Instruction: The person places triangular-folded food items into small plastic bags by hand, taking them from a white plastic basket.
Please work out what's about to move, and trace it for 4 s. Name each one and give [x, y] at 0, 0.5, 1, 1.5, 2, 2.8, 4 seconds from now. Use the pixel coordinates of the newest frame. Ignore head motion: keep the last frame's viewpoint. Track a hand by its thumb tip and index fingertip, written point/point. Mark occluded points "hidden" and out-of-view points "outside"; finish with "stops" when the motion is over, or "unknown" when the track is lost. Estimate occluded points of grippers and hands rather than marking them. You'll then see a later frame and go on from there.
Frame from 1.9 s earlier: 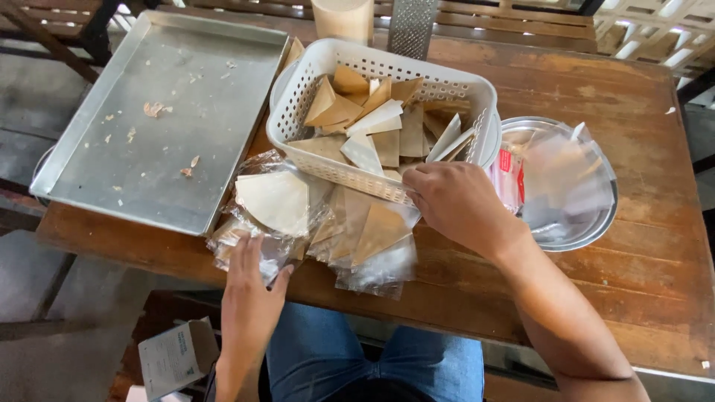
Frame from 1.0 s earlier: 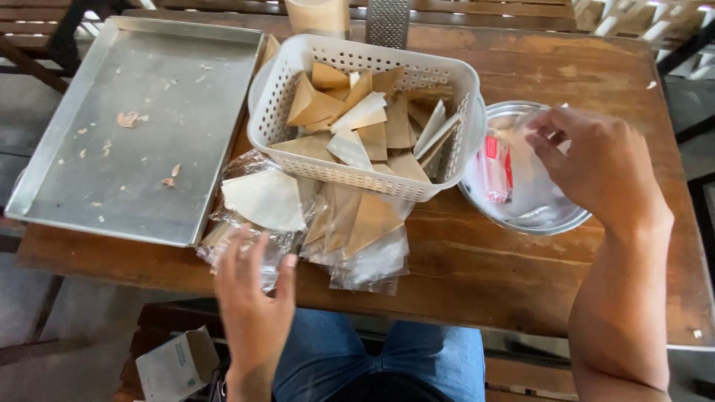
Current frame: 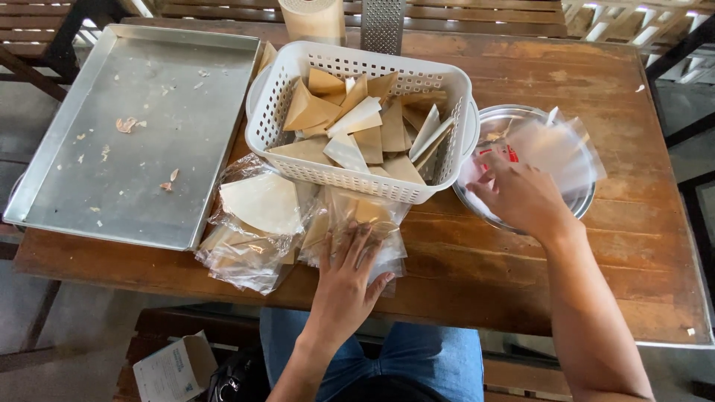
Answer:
small clear plastic bag: hidden [517, 174] [515, 173] [505, 181] [505, 175] [502, 166] [349, 291]
left hand: [392, 274]/[383, 237] [390, 274]/[383, 239] [389, 274]/[383, 237] [389, 274]/[382, 237] [389, 274]/[383, 238] [385, 274]/[378, 242] [341, 249]/[354, 248]
right hand: [472, 183]/[482, 170] [490, 181]/[491, 160] [511, 173]/[513, 157] [498, 174]/[498, 182] [475, 189]/[482, 170] [528, 149]/[522, 147] [405, 181]/[416, 188]

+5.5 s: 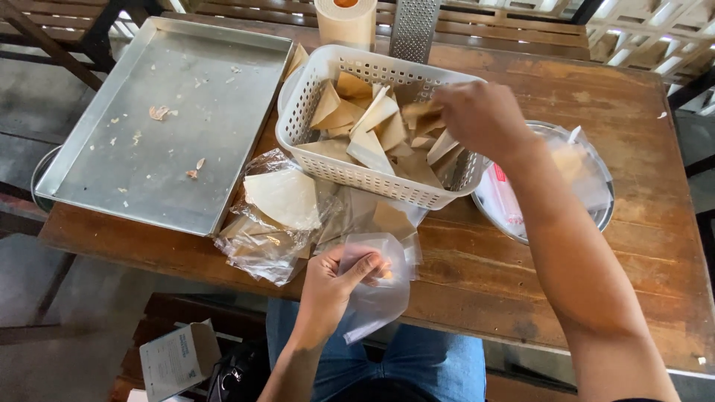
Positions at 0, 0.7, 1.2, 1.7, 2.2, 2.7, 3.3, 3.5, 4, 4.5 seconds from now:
brown folded paper triangle: [422, 115] [422, 143] [433, 108] [423, 150] [421, 181] [425, 186] [386, 220] [400, 205] [412, 177] [406, 197]
small clear plastic bag: [375, 284] [378, 277] [383, 275] [382, 276] [380, 273] [383, 266] [384, 273] [383, 273] [384, 269] [387, 267]
left hand: [378, 259]/[386, 259] [379, 249]/[388, 249] [384, 248]/[390, 248] [381, 243]/[387, 242] [381, 245]/[386, 241] [383, 247]/[388, 242] [370, 242]/[390, 267] [362, 239]/[392, 251] [374, 239]/[394, 242] [372, 241]/[390, 243]
right hand: [452, 100]/[448, 111] [457, 124]/[438, 132] [454, 108]/[454, 106] [448, 150]/[451, 101] [446, 177]/[444, 128] [450, 179]/[441, 140] [400, 207]/[389, 188] [421, 192]/[409, 171] [440, 171]/[436, 148] [427, 183]/[417, 170]

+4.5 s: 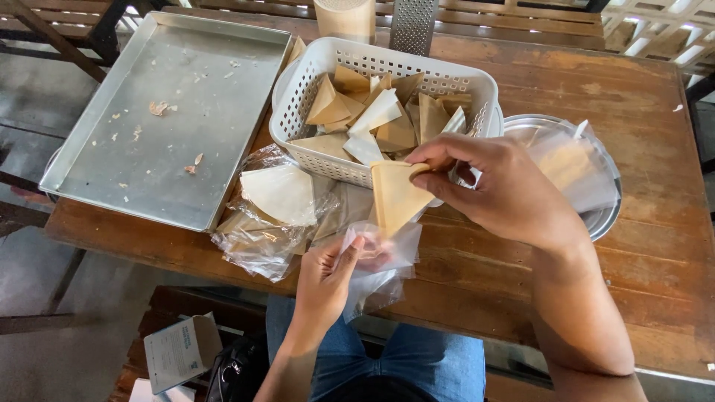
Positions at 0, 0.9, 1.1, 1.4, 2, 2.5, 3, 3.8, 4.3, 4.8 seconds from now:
brown folded paper triangle: [397, 194] [355, 236] [354, 251] [359, 262] [363, 268] [365, 278] [366, 278] [380, 247] [387, 240] [379, 237]
small clear plastic bag: [379, 266] [371, 267] [367, 278] [367, 278] [368, 282] [371, 294] [379, 300] [386, 261] [396, 226] [383, 217]
left hand: [363, 239]/[383, 241] [387, 246]/[384, 233] [377, 249]/[373, 230] [377, 247]/[367, 219] [379, 254]/[367, 222] [380, 250]/[363, 209] [368, 254]/[348, 208] [391, 273]/[391, 246] [389, 274]/[388, 252] [386, 267]/[383, 231]
right hand: [418, 180]/[408, 167] [379, 216]/[367, 216] [374, 229]/[362, 231] [372, 239]/[366, 243] [377, 242]/[369, 245] [380, 250]/[372, 250] [380, 235]/[364, 236] [419, 244]/[404, 241] [430, 190]/[426, 173] [412, 230]/[398, 129]

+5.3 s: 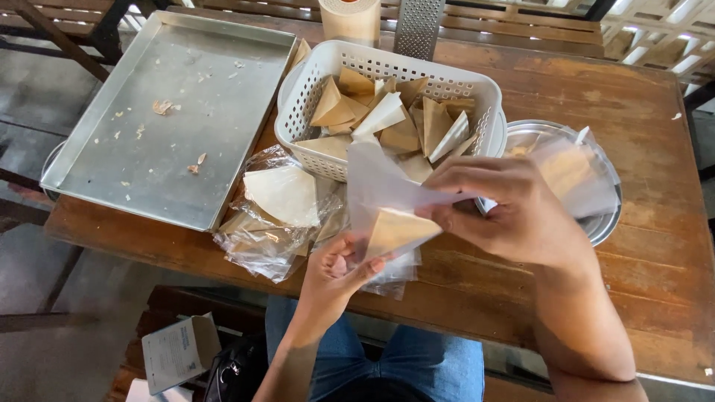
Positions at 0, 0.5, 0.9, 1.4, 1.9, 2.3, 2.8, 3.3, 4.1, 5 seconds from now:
brown folded paper triangle: [397, 232] [385, 240] [381, 246] [388, 243] [382, 252] [383, 258] [388, 269] [389, 264] [392, 286] [352, 293]
small clear plastic bag: [391, 210] [390, 206] [401, 198] [405, 205] [385, 208] [380, 220] [377, 235] [384, 227] [391, 249] [361, 260]
left hand: [380, 264]/[381, 245] [355, 245]/[357, 245] [358, 245]/[364, 243] [364, 253]/[368, 241] [357, 248]/[358, 248] [362, 248]/[351, 222] [373, 256]/[371, 238] [372, 258]/[379, 246] [389, 291]/[391, 282] [337, 263]/[335, 223]
right hand: [426, 213]/[421, 201] [410, 242]/[399, 202] [393, 244]/[377, 222] [391, 228]/[374, 202] [386, 232]/[378, 208] [379, 231]/[364, 210] [387, 225]/[378, 214] [404, 196]/[392, 203] [416, 177]/[420, 177] [399, 180]/[400, 185]

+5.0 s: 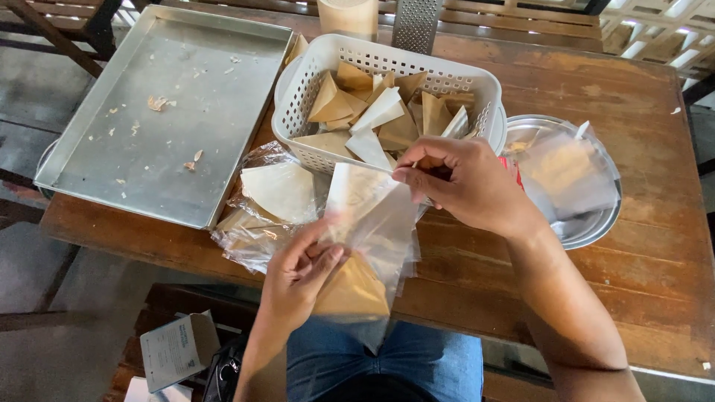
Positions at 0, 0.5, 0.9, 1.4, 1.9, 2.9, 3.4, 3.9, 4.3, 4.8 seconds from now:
brown folded paper triangle: [351, 290] [349, 297] [361, 286] [376, 239] [380, 225] [384, 219] stops
small clear plastic bag: [360, 257] [351, 272] [363, 258] [378, 235] [380, 233] stops
left hand: [336, 260]/[333, 220] [341, 263]/[347, 222] [357, 256]/[364, 217] [375, 210]/[363, 189] [359, 205]/[342, 192] [402, 251]/[398, 208] [420, 258]/[400, 203] [416, 263]/[412, 214] [419, 264]/[412, 212] [451, 262]/[444, 230]
right hand: [398, 176]/[399, 181] [406, 183]/[407, 177] [418, 163]/[414, 158] [422, 154]/[417, 150] [411, 186]/[403, 174] [515, 169]/[529, 187] [513, 168]/[522, 180] [528, 155]/[527, 164] [529, 159]/[535, 164] [522, 162]/[520, 151]

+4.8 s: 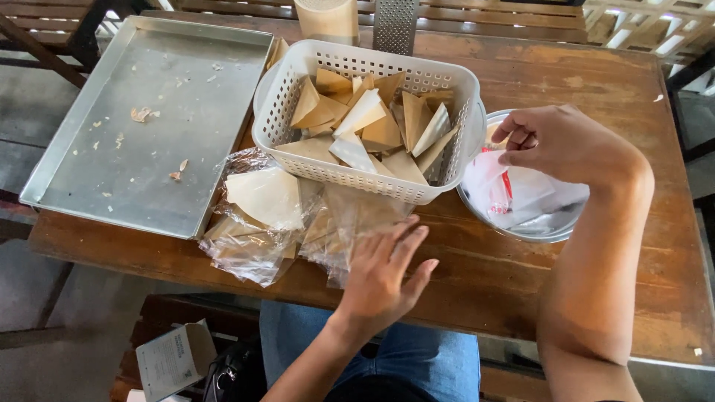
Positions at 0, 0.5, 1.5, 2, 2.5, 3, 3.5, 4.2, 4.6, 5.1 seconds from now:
small clear plastic bag: [517, 188] [522, 188] [475, 210] [344, 225] [369, 245] [366, 232] [390, 241] [358, 293] [363, 291] [342, 287]
left hand: [434, 262]/[426, 230] [479, 253]/[478, 220] [394, 236]/[415, 236] [340, 216]/[366, 199] [390, 249]/[384, 232] [360, 236]/[355, 244] [376, 246]/[376, 252] [376, 249]/[376, 253] [362, 241]/[370, 242] [355, 237]/[357, 239]
right hand: [502, 158]/[499, 147] [506, 152]/[500, 144] [535, 195]/[515, 201] [371, 326]/[347, 323] [378, 231]/[366, 169] [382, 201]/[384, 209] [378, 207]/[369, 208] [385, 223]/[372, 215] [393, 220]/[376, 213] [429, 152]/[421, 143]

